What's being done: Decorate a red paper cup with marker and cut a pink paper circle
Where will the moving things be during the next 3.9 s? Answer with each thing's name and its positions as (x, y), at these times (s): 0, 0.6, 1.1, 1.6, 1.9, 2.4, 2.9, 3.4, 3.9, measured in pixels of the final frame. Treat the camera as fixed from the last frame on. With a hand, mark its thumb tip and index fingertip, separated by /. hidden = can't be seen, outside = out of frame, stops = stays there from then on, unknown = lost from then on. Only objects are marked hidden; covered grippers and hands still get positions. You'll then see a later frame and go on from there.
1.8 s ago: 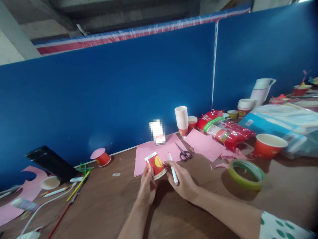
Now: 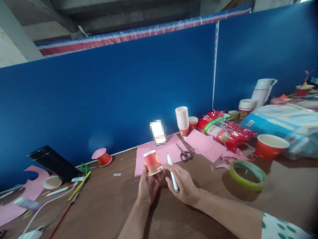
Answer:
red paper cup with gold emblem: (153, 163) (142, 167) (143, 170) (144, 170) (153, 169) (163, 167) (170, 168) (169, 169) (163, 165)
white marker pen: (172, 173) (172, 173) (172, 174) (169, 176) (169, 176) (172, 181) stops
left hand: (148, 165)/(156, 162) (147, 172)/(150, 162) (150, 174)/(151, 166) (150, 173)/(152, 167) (149, 168)/(156, 166) (164, 175)/(157, 167) (169, 177)/(168, 170) (168, 176)/(166, 168) (167, 174)/(156, 162)
right hand: (170, 179)/(162, 168) (170, 179)/(162, 168) (169, 179)/(161, 170) (169, 184)/(162, 174) (168, 184)/(163, 176) (169, 183)/(166, 176) (171, 183)/(164, 180) (170, 182)/(165, 180) (170, 181)/(165, 172)

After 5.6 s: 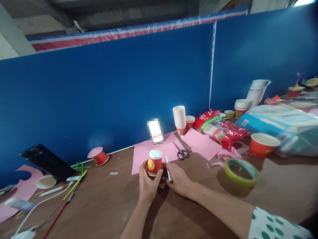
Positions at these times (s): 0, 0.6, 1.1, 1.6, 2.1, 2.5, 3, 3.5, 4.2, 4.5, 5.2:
red paper cup with gold emblem: (155, 163) (149, 163) (149, 164) (152, 165) (151, 165) (150, 167) (149, 168) (151, 168) stops
white marker pen: (168, 171) (168, 170) (168, 170) (168, 170) (169, 168) (167, 169) (167, 169) (168, 156) (168, 158) (171, 155) (169, 158)
left hand: (159, 169)/(149, 160) (146, 165)/(149, 162) (148, 165)/(148, 162) (149, 166)/(149, 162) (150, 166)/(149, 162) (148, 166)/(149, 162) (148, 166)/(148, 163) (149, 166)/(149, 163) stops
right hand: (166, 178)/(161, 165) (166, 178)/(161, 164) (166, 178)/(161, 164) (166, 177)/(161, 163) (166, 175)/(162, 161) (166, 177)/(159, 164) (160, 187)/(160, 162) (168, 170)/(162, 159) (170, 165)/(166, 156) (171, 159)/(169, 161) (170, 161)/(171, 168)

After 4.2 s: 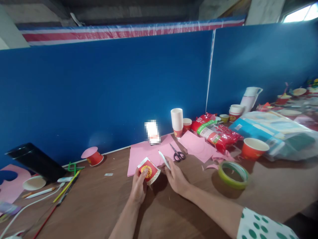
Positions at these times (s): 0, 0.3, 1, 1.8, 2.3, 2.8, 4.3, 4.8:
white marker pen: (164, 160) (167, 157) (166, 160) (169, 159) (185, 144) (184, 146) (175, 154) (169, 162)
left hand: (147, 169)/(147, 164) (148, 169)/(148, 164) (148, 169)/(147, 164) (148, 169)/(145, 166) (148, 170)/(146, 167) (148, 171)/(146, 167) (155, 176)/(146, 164) (156, 173)/(144, 163)
right hand: (167, 167)/(163, 158) (168, 162)/(166, 163) (166, 163)/(168, 170) (173, 162)/(170, 167) (188, 150)/(188, 148) (187, 150)/(189, 149) (177, 157)/(175, 155) (170, 165)/(169, 165)

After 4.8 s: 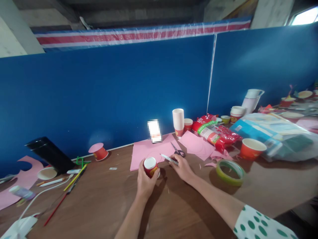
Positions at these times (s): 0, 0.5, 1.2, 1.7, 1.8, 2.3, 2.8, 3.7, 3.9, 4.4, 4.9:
white marker pen: (169, 159) (169, 159) (169, 159) (169, 159) (170, 158) (173, 150) (169, 155) (173, 149) (177, 148) (181, 153) (180, 154)
left hand: (157, 168)/(146, 158) (155, 168)/(145, 161) (153, 167)/(143, 160) (151, 169)/(142, 159) (152, 169)/(141, 159) (169, 159)/(167, 157) (169, 162)/(166, 159) (171, 164)/(171, 159) stops
right hand: (170, 162)/(169, 161) (170, 162)/(170, 162) (171, 162)/(169, 162) (171, 162)/(169, 161) (171, 161)/(169, 161) (173, 154)/(172, 153) (170, 160)/(169, 159) (177, 151)/(178, 152) (179, 150)/(179, 149) (184, 145)/(184, 150) (183, 145)/(183, 152)

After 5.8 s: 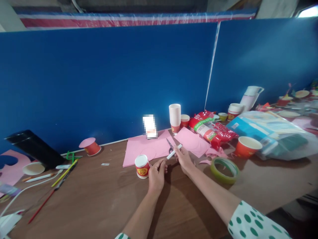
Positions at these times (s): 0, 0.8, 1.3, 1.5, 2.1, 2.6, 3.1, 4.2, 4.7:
red paper cup with gold emblem: (143, 167) (143, 167) (143, 167) (143, 167) (143, 167) (143, 165) hidden (107, 174) (107, 174)
white marker pen: (173, 153) (174, 153) (174, 153) (175, 153) (184, 154) (182, 151) (185, 157) stops
left hand: (166, 161)/(167, 158) (165, 162)/(167, 159) (165, 163)/(167, 160) (166, 163)/(168, 161) (169, 169)/(166, 163) (148, 164)/(138, 153) unknown
right hand: (174, 145)/(176, 152) (174, 146)/(175, 153) (174, 145)/(175, 153) (175, 145)/(176, 154) (179, 147)/(182, 148) (180, 150)/(182, 146) (166, 160)/(166, 158) (170, 135)/(171, 131) (169, 135)/(170, 131)

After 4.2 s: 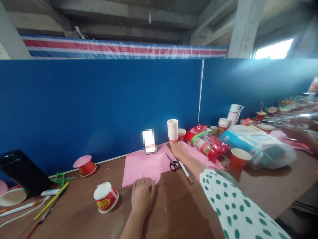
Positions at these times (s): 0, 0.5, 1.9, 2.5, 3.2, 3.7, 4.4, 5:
pink paper circle: (152, 175) (152, 175) (170, 191) (164, 189) (164, 189) (164, 189) (164, 187) (159, 187)
white glue stick: hidden hidden (169, 180) (169, 190) (170, 179) (171, 176) (176, 168) (171, 177)
left hand: (153, 181)/(152, 183) (153, 181)/(152, 183) (163, 178)/(162, 171) (162, 181)/(165, 175) (151, 176)/(151, 172) (163, 182)/(163, 178) (160, 189)/(155, 182) (157, 190)/(154, 182)
right hand: (170, 149)/(171, 145) (169, 149)/(169, 145) (166, 173)/(165, 174) (163, 178)/(164, 189) (161, 184)/(162, 181) (162, 183)/(163, 176) (174, 174)/(173, 169) (167, 179)/(164, 178)

